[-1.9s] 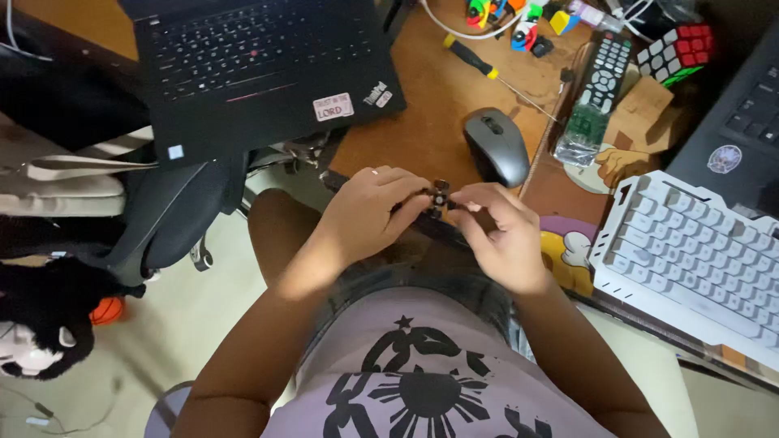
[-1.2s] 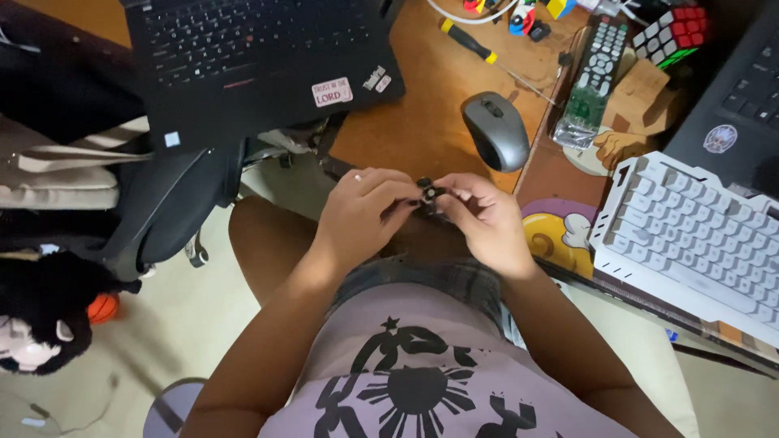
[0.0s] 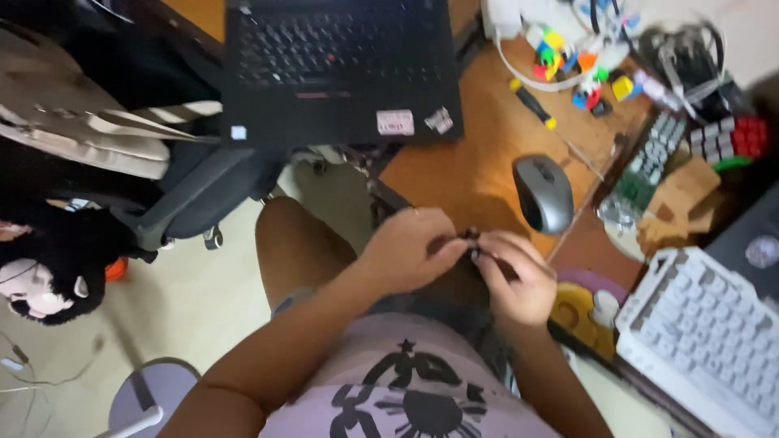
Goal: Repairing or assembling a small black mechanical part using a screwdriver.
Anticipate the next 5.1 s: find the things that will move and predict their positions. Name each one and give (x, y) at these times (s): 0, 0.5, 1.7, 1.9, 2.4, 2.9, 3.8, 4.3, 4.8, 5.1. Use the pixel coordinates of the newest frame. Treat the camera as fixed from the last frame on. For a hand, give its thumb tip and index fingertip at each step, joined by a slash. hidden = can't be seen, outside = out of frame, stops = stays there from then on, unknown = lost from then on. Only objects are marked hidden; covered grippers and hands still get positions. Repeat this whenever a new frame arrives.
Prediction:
black six-armed puzzle cube core: (471, 242) (474, 252) (480, 242) (476, 238) (469, 242) (470, 240) (482, 223) (477, 236) (474, 226) (474, 235)
left hand: (460, 245)/(447, 240) (475, 268)/(487, 247) (460, 247)/(476, 231) (463, 247)/(472, 231) (459, 234)/(444, 253) (468, 252)/(484, 226) (464, 230)/(470, 210) (460, 239)/(471, 221) (456, 230)/(464, 211) (455, 239)/(464, 220)
right hand: (482, 254)/(487, 244) (489, 252)/(495, 239) (488, 253)/(504, 232) (488, 251)/(500, 239) (483, 257)/(501, 250) (485, 251)/(496, 241) (512, 252)/(479, 244) (531, 250)/(484, 224) (522, 265)/(472, 255) (480, 252)/(485, 221)

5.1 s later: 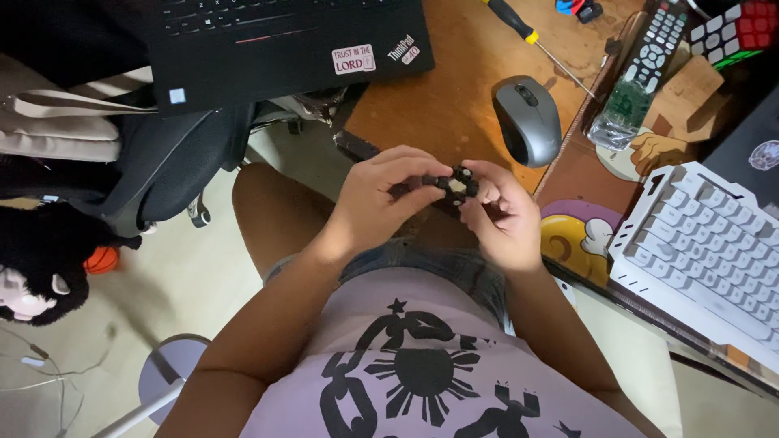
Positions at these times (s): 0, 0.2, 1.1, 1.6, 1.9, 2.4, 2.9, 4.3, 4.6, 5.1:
black six-armed puzzle cube core: (458, 185) (458, 183) (464, 200) (477, 194) (480, 189) (472, 187) (471, 187) (467, 197) (466, 201) (460, 196)
left hand: (436, 192)/(443, 169) (437, 191)/(443, 167) (451, 191)/(460, 182) (451, 229)/(461, 207) (456, 218)/(475, 209) (458, 229)/(473, 216) (452, 220)/(467, 222) (457, 234)/(479, 187) (455, 236)/(479, 188) (452, 222)/(464, 174)
right hand: (467, 201)/(469, 168) (471, 199)/(468, 198) (486, 194)/(476, 209) (504, 194)/(487, 200) (495, 193)/(493, 200) (490, 188)/(482, 201) (491, 190)/(482, 198) (492, 189)/(478, 197) (489, 195)/(481, 204) (487, 192)/(479, 204)

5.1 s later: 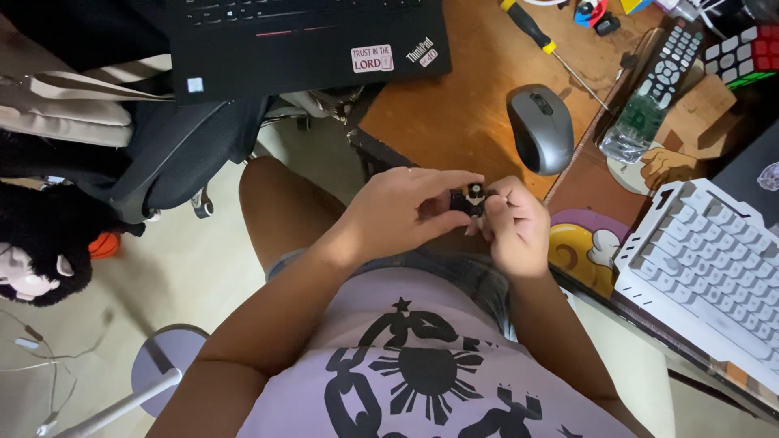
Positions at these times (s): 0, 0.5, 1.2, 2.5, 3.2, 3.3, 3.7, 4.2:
black six-armed puzzle cube core: (472, 198) (467, 195) (466, 201) (474, 186) (472, 209) (477, 214) (512, 240) (533, 231)
left hand: (465, 224)/(480, 177) (462, 202)/(465, 171) (452, 195)/(462, 181) (444, 228)/(478, 205) (462, 208)/(457, 205) (466, 212)/(463, 209) (490, 244)/(481, 232) (515, 234)/(512, 220)
right hand: (499, 196)/(489, 208) (484, 195)/(486, 179) (485, 207)/(482, 189) (488, 200)/(495, 191) (485, 218)/(491, 193) (487, 224)/(494, 202) (513, 256)/(529, 239) (542, 245)/(561, 222)

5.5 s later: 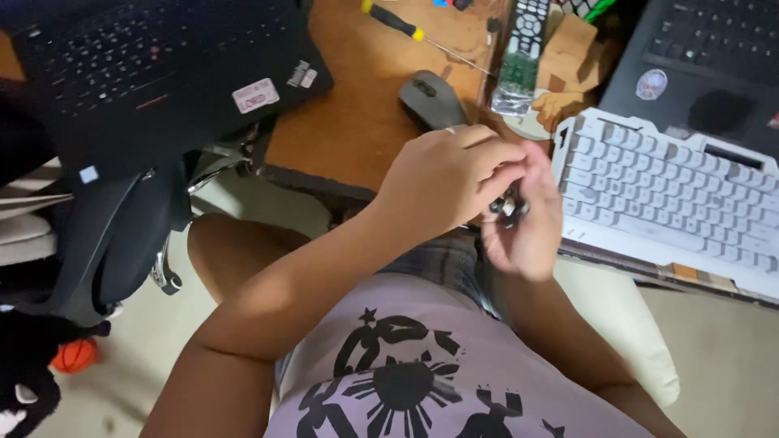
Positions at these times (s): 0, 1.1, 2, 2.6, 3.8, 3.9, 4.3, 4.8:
black six-armed puzzle cube core: (508, 207) (496, 181) (479, 186) (481, 189) (481, 190) (475, 192) (461, 201) (472, 196)
left hand: (513, 177)/(513, 157) (484, 208)/(480, 163) (458, 194)/(463, 173) (464, 197)/(463, 172) (462, 202)/(454, 177) (459, 203)/(452, 179) (451, 189)/(454, 169) (435, 208)/(480, 175)
right hand: (539, 171)/(522, 146) (527, 183)/(512, 171) (498, 196)/(503, 177) (492, 206)/(502, 156) (474, 212)/(485, 170) (470, 230)/(479, 170) (473, 210)/(480, 187) (484, 203)/(494, 183)

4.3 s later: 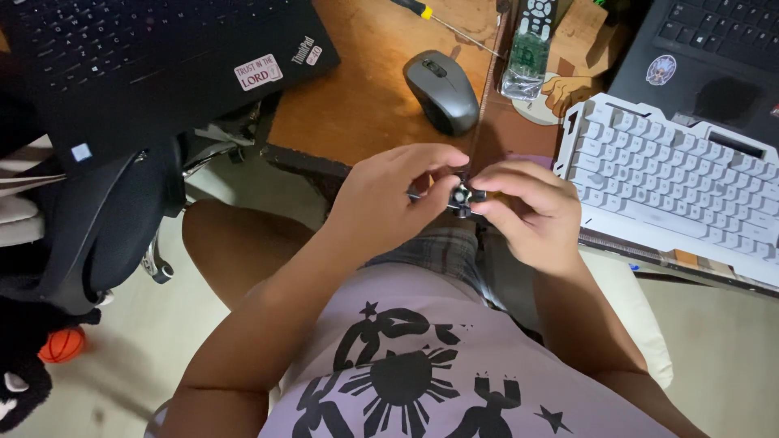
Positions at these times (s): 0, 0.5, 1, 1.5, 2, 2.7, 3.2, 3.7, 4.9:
black six-armed puzzle cube core: (463, 196) (474, 191) (476, 189) (474, 196) (473, 202) (482, 208) (528, 224) (532, 216) (510, 200)
left hand: (454, 183)/(457, 163) (437, 203)/(483, 170) (459, 208)/(452, 176) (454, 207)/(448, 188) (451, 208)/(444, 194) (459, 216)/(453, 198) (502, 219)/(507, 202) (496, 211)/(515, 200) (502, 207)/(514, 184)
right hand: (474, 206)/(482, 183) (486, 199)/(496, 179) (488, 202)/(500, 178) (477, 206)/(487, 180) (476, 207)/(490, 184) (488, 212)/(508, 190) (537, 232)/(568, 201) (534, 219)/(561, 196) (511, 210)/(495, 192)

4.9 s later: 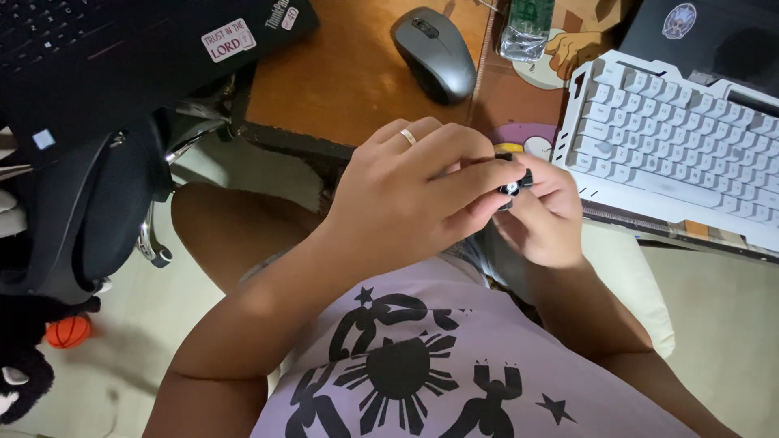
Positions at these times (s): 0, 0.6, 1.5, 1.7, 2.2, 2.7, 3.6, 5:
black six-armed puzzle cube core: (511, 183) (548, 144) (558, 140) (558, 144) (547, 141) (540, 151) (532, 163) (523, 164)
black and yellow screwdriver: (487, 5) outside (409, 188) (404, 193) (386, 204) (374, 206) (371, 202) (363, 206)
left hand: (501, 192)/(514, 168) outside (369, 200)/(371, 196) (369, 207)/(369, 202) (356, 223)/(353, 213) (346, 213)/(329, 210) (362, 214)/(337, 200) (350, 211)/(329, 210)
right hand: (512, 191)/(495, 172) (560, 148)/(539, 117) (539, 156)/(563, 106) (537, 158)/(564, 108) (517, 154)/(550, 109) (507, 161)/(539, 122) (504, 167)/(534, 130) (496, 172)/(522, 130)

